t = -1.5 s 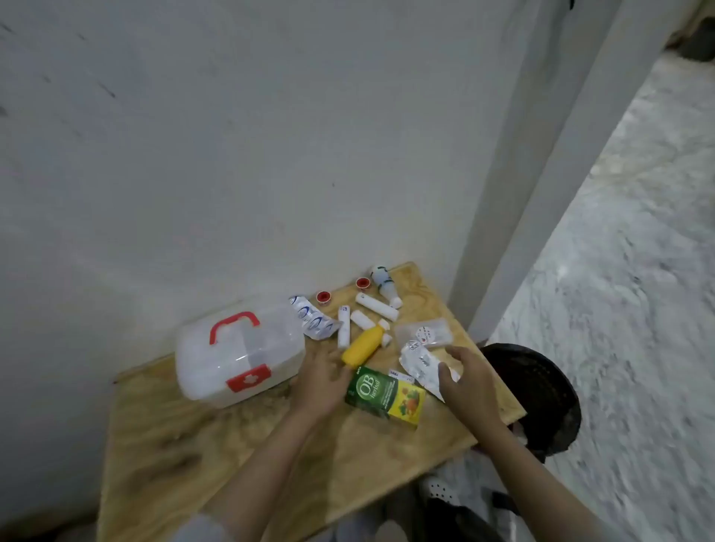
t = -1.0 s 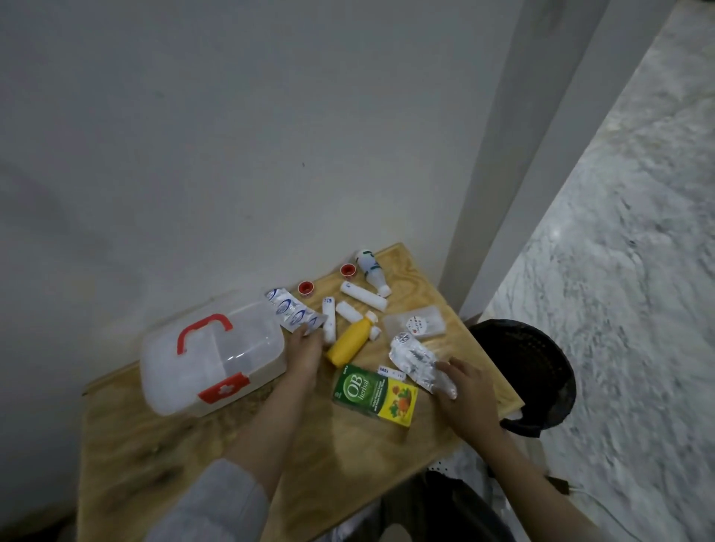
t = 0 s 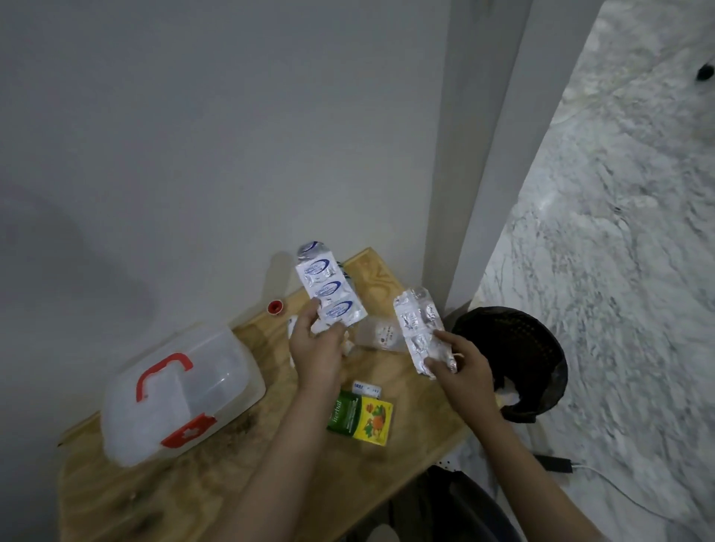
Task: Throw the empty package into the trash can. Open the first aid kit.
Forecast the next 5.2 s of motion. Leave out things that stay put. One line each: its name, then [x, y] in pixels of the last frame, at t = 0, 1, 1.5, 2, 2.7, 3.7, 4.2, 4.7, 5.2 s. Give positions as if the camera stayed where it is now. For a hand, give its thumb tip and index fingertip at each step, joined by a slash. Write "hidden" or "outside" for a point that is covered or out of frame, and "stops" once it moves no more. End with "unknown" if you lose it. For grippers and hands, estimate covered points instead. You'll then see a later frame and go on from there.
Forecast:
white first aid kit with clear lid and red handle: [181, 397] [181, 397] [181, 397] [181, 397] [218, 370] [228, 397] [227, 400] [228, 383] [225, 371]
silver empty blister pack: [422, 330] [549, 369] hidden hidden hidden hidden hidden hidden hidden
left hand: [342, 324]/[321, 298] [524, 356]/[499, 334] [466, 335]/[450, 304] [190, 463]/[165, 429] [174, 461]/[101, 464] [202, 502]/[86, 529] [204, 503]/[97, 522] [198, 495]/[133, 489] [193, 478]/[130, 476]
right hand: [427, 361]/[433, 333] [553, 374]/[562, 366] [506, 336]/[511, 324] [245, 414]/[234, 386] [215, 448]/[195, 413] [214, 481]/[218, 448] [171, 437]/[191, 427] [141, 358]/[150, 331] [210, 373]/[199, 334]

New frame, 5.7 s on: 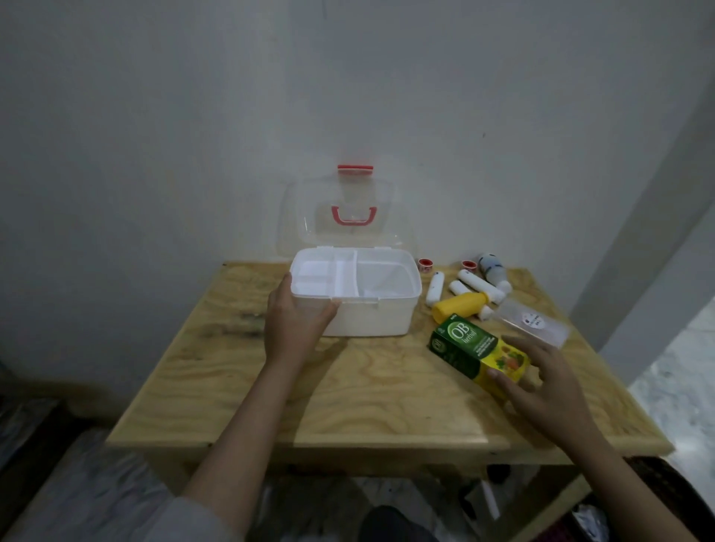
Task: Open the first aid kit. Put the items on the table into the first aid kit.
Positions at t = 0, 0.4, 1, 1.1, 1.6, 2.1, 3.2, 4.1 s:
green and yellow medicine box: [478, 354] [487, 338] [390, 265] [381, 272] [367, 286] stops
clear plastic packet with round label: [533, 322] [533, 322] [533, 322] [533, 322] [533, 322] [533, 322] [535, 326] [391, 264]
right hand: [492, 374]/[501, 339] [503, 358]/[510, 337] [402, 264]/[403, 245] [392, 268]/[390, 250] [358, 294]/[360, 280] [364, 296]/[361, 269] [541, 348]/[548, 337] [409, 264]/[410, 255]

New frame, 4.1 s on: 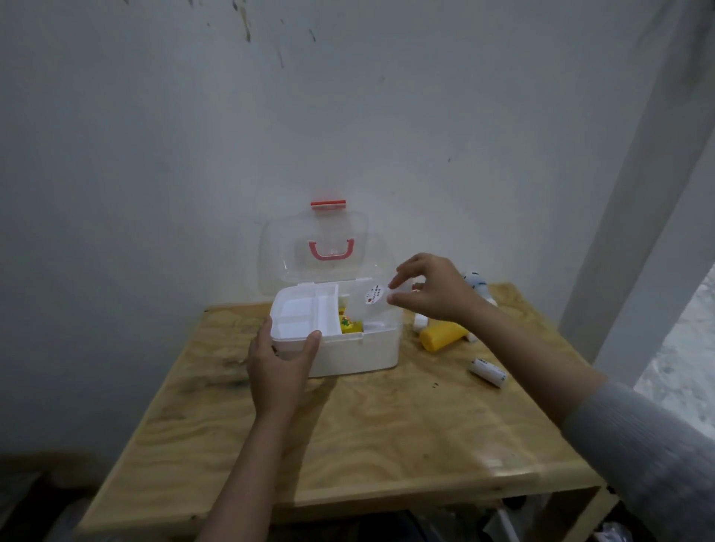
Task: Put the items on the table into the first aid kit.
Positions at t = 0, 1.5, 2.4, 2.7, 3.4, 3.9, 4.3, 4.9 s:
clear plastic packet with round label: [372, 297] [363, 308] [373, 317] [373, 317] hidden hidden hidden hidden
yellow bottle with white cap: [442, 335] [442, 335] [443, 328] [443, 315] [367, 313] [350, 320] stops
right hand: [389, 296]/[390, 286] [375, 288]/[363, 280] [474, 321]/[465, 310] [463, 299]/[454, 289] [373, 296]/[365, 284] [367, 317]/[362, 297] [469, 322]/[474, 307] [463, 334]/[468, 316]

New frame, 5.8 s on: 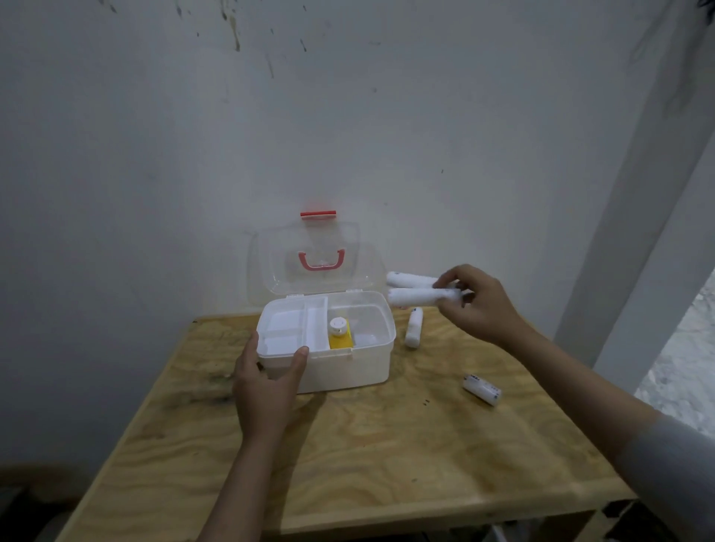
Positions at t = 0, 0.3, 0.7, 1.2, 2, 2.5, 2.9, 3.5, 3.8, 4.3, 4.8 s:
white bottle with green label: [471, 300] [471, 300] [471, 300] [473, 300] [476, 300] [492, 299] [424, 291] [373, 324] stops
long white gauze roll: [416, 282] [367, 311] [362, 321] [365, 318] [365, 318] [365, 318] [365, 318] hidden hidden hidden hidden
long white gauze roll: [422, 297] [376, 317] [369, 322] [373, 320] [373, 320] [373, 320] [373, 320] hidden hidden hidden hidden
short white bandage roll: [481, 390] [481, 390] [481, 390] [481, 390] [481, 390] [481, 390] [481, 390] [481, 390] [481, 390] [480, 389] [429, 331]
right hand: [441, 301]/[438, 290] [390, 304]/[380, 303] [374, 323]/[362, 313] [410, 290]/[412, 280] [487, 319]/[488, 314] [502, 300]/[505, 292] [449, 280]/[449, 270] [367, 310]/[369, 296] [370, 317]/[367, 296] [466, 379]/[469, 361] [424, 335]/[435, 330]

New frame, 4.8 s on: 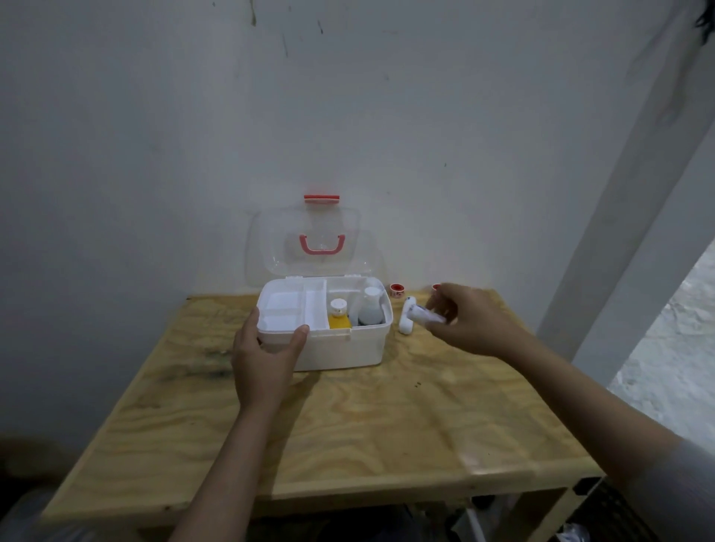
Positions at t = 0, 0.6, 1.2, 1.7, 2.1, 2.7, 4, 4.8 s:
long white gauze roll: [407, 318] [407, 318] [407, 318] [410, 311] [419, 303] [318, 299] [314, 309] [314, 309]
short white bandage roll: [427, 316] [282, 320] stops
red and white tape roll: [439, 290] [439, 290] [439, 290] [439, 290] [439, 290] [439, 290] [438, 287] [409, 295]
right hand: [422, 319]/[432, 315] [296, 312]/[285, 307] [372, 262]/[367, 257] [401, 323]/[403, 319] [422, 315]/[421, 310] [321, 286]/[324, 285] [437, 302]/[437, 291] [395, 296]/[400, 295]

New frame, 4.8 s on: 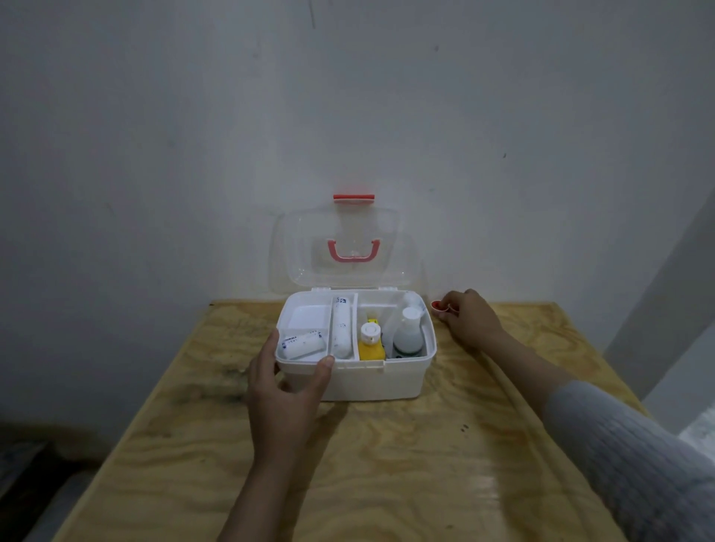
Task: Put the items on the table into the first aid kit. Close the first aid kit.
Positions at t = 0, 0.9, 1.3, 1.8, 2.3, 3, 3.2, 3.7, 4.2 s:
white first aid kit with clear lid and red handle: [356, 341] [354, 349] [351, 353] [357, 341] [354, 343] [352, 352] [352, 352] [352, 350] [357, 325]
red and white tape roll: [451, 310] [324, 293] [309, 315] [315, 312] stops
red and white tape roll: [438, 307] [302, 302] [287, 323] [292, 321] stops
left hand: [327, 364]/[279, 328] [327, 357]/[277, 327] [328, 357]/[279, 327] [328, 358]/[278, 327] [327, 355]/[278, 324] [297, 342]/[277, 316] [297, 342]/[277, 316] [297, 343]/[274, 317] [309, 315]/[290, 296]
right hand: [435, 310]/[441, 309] [302, 305]/[313, 293] [310, 313]/[303, 304] [368, 224]/[391, 185] [370, 223]/[385, 229] [362, 310]/[361, 309] [356, 321]/[360, 305] [352, 362]/[362, 306] [362, 333]/[368, 288]

